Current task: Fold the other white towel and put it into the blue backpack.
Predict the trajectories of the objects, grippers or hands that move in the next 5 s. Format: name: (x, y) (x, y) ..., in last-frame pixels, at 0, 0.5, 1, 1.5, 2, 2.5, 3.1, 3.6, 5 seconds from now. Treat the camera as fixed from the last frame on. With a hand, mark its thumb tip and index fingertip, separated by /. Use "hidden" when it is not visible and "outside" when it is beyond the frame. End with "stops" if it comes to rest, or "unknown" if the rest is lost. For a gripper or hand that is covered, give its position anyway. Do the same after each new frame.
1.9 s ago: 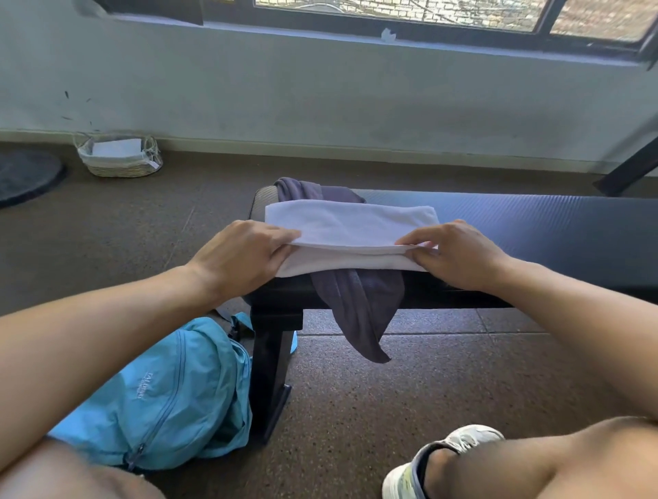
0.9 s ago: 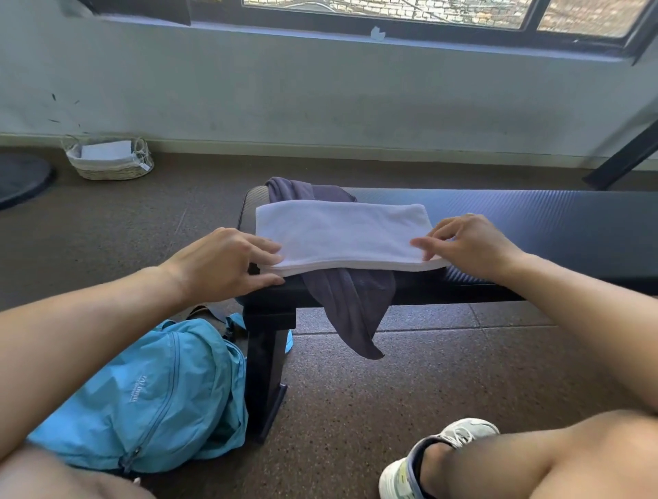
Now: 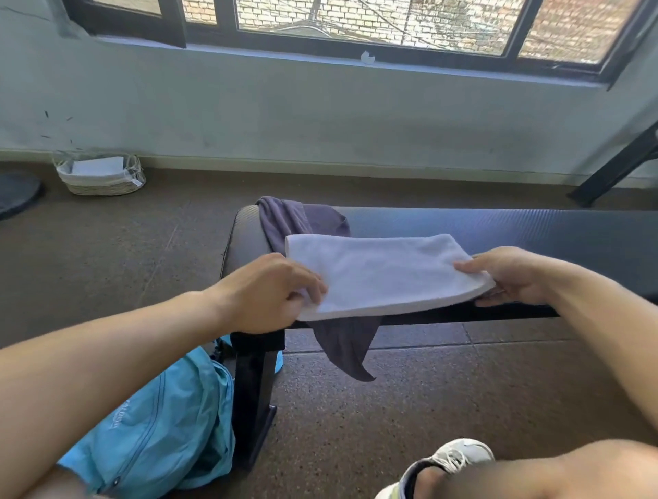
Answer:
white towel: (380, 274) (392, 271) (393, 275) (337, 287) (340, 273) (324, 280) (340, 272) (351, 270) (342, 303)
left hand: (294, 292)/(318, 301) (391, 274)/(384, 236) (387, 255)/(391, 238) (285, 228)/(296, 237) (297, 249)/(292, 239) (297, 248)/(291, 266) (314, 265)/(304, 270) (339, 264)/(338, 239) (317, 275)/(299, 262)
right hand: (452, 267)/(453, 277) (440, 244)/(440, 256) (393, 212)/(383, 213) (312, 247)/(308, 252) (336, 221)/(327, 214) (294, 278)/(308, 227) (340, 238)/(349, 238) (351, 240)/(340, 221) (347, 270)/(349, 262)

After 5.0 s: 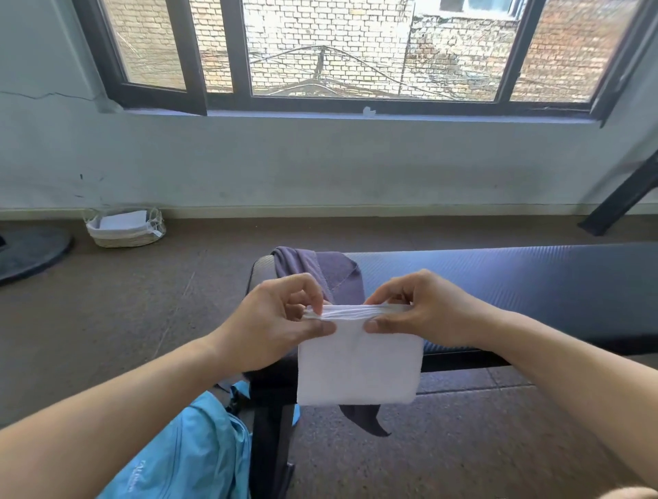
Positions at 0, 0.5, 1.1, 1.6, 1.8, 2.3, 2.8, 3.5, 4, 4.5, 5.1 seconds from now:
white towel: (360, 356) (362, 359) (386, 314) (405, 312) (376, 310) (377, 317) (377, 318) (388, 316) (392, 314) (381, 319) (371, 300)
purple towel: (329, 280) (329, 280) (329, 280) (329, 326) (308, 329) (284, 314) stops
left hand: (334, 328)/(317, 316) (339, 360)/(345, 302) (361, 289)/(346, 283) (326, 330)/(347, 297) (290, 329)/(314, 294) (360, 287)/(356, 260) (372, 313)/(357, 281) (374, 306)/(353, 274) (377, 311)/(370, 280) (373, 304)/(381, 286) (361, 290)/(324, 240)
right hand: (363, 322)/(364, 313) (363, 335)/(364, 318) (409, 280)/(401, 281) (424, 299)/(431, 299) (395, 299)/(403, 298) (381, 277)/(374, 257) (383, 298)/(387, 275) (408, 282)/(417, 276) (387, 288)/(395, 300) (361, 286)/(373, 275) (377, 281)/(378, 264)

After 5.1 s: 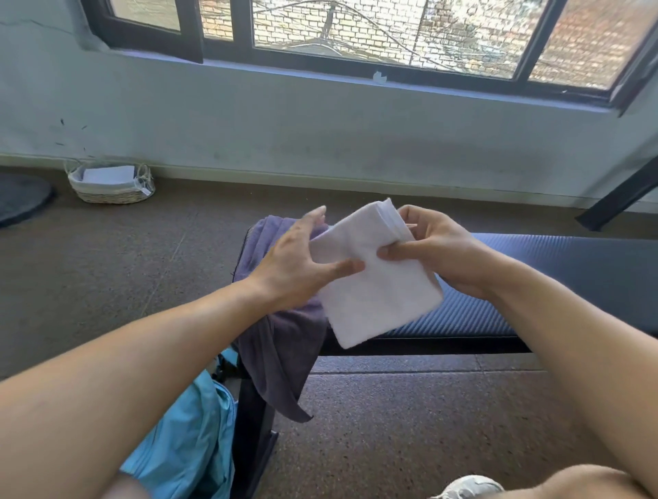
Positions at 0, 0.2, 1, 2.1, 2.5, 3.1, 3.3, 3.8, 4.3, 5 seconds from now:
white towel: (374, 278) (371, 302) (367, 302) (371, 302) (376, 286) (378, 296) (373, 298) (364, 299) (361, 300) (378, 295)
left hand: (365, 266)/(327, 209) (368, 272)/(363, 259) (351, 330)/(333, 315) (345, 305)/(340, 262) (338, 297)/(349, 274) (361, 273)/(356, 271) (362, 281)/(359, 260) (361, 293)/(349, 257) (360, 293)/(350, 263) (371, 315)/(346, 281)
right hand: (383, 258)/(384, 239) (377, 277)/(374, 251) (402, 330)/(388, 303) (399, 307)/(399, 275) (392, 302)/(374, 264) (380, 262)/(386, 257) (372, 263)/(380, 267) (371, 261)/(366, 267) (373, 264)/(369, 274) (391, 295)/(391, 243)

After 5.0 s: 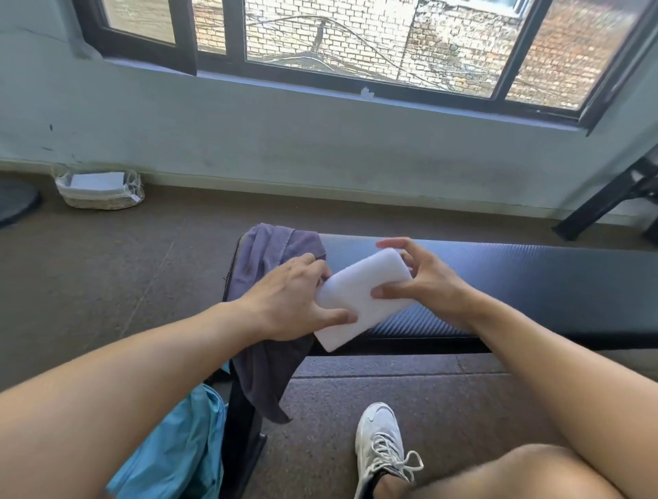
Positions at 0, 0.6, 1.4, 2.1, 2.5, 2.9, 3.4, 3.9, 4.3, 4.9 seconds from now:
white towel: (362, 297) (205, 290) (103, 406) (155, 387) (164, 378) (167, 391) (169, 373) (157, 430) (158, 442) (148, 440)
blue backpack: (177, 451) (177, 451) (177, 451) (177, 451) (177, 451) (177, 451) (57, 444) (65, 438) (86, 436) (91, 439)
left hand: (355, 316)/(333, 285) (223, 292)/(236, 274) (93, 347)/(89, 368) (200, 481)/(170, 432) (170, 465)/(153, 428) (165, 468)/(167, 426) (101, 396)/(100, 430) (97, 392)/(98, 405) (172, 422)/(153, 421) (162, 409)/(139, 422)
right hand: (373, 298)/(374, 250) (231, 288)/(223, 275) (135, 374)/(140, 372) (182, 377)/(198, 368) (191, 367)/(207, 359) (197, 377)/(213, 370) (195, 364)/(217, 354) (177, 427)/(196, 405) (179, 425)/(188, 419) (191, 425)/(200, 406)

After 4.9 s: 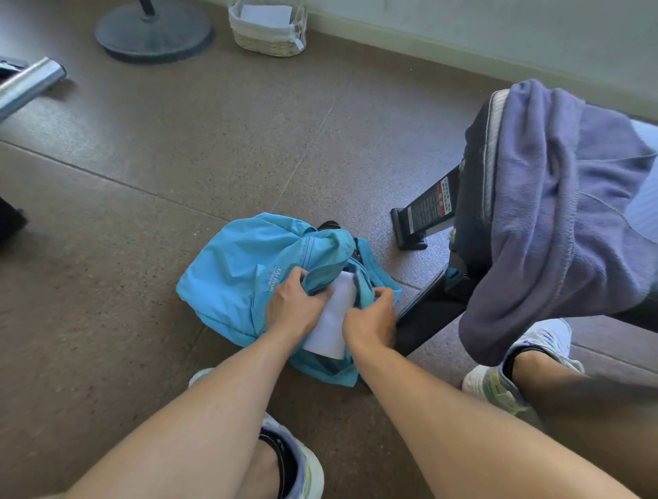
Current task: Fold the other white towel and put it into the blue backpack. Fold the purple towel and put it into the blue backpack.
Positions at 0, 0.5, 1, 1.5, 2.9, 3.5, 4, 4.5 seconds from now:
purple towel: (560, 211) (560, 211) (560, 211) (541, 226) (497, 238) (518, 260) (547, 255) (583, 281)
blue backpack: (280, 291) (285, 290) (315, 335) stops
left hand: (332, 285)/(310, 288) (313, 291)/(319, 277) (348, 280)/(346, 272) (513, 196)/(503, 179) (584, 125)/(585, 131) (435, 162)/(429, 171) (504, 117)/(473, 163) outside
right hand: (357, 311)/(367, 296) (393, 292)/(393, 272) (376, 304)/(366, 258) (646, 199)/(617, 184) outside outside outside outside

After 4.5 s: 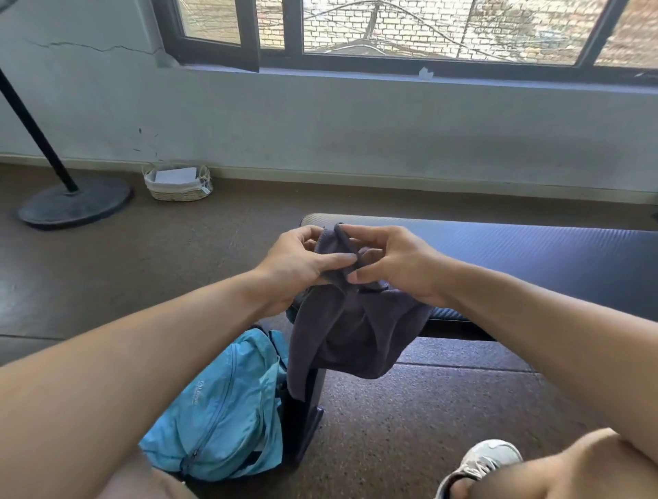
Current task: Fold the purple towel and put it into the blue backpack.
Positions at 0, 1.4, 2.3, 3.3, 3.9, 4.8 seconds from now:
purple towel: (352, 317) (355, 317) (359, 314) (283, 335) (281, 307) (398, 289)
left hand: (353, 259)/(340, 246) (335, 240)/(343, 238) (350, 244)/(354, 245) (217, 216)/(210, 220) (184, 198)/(181, 209) (307, 211)/(304, 217)
right hand: (352, 282)/(330, 235) (346, 248)/(360, 244) (342, 246)/(356, 240) (331, 300)/(341, 296) (360, 276)/(370, 271) (459, 231)/(464, 224)

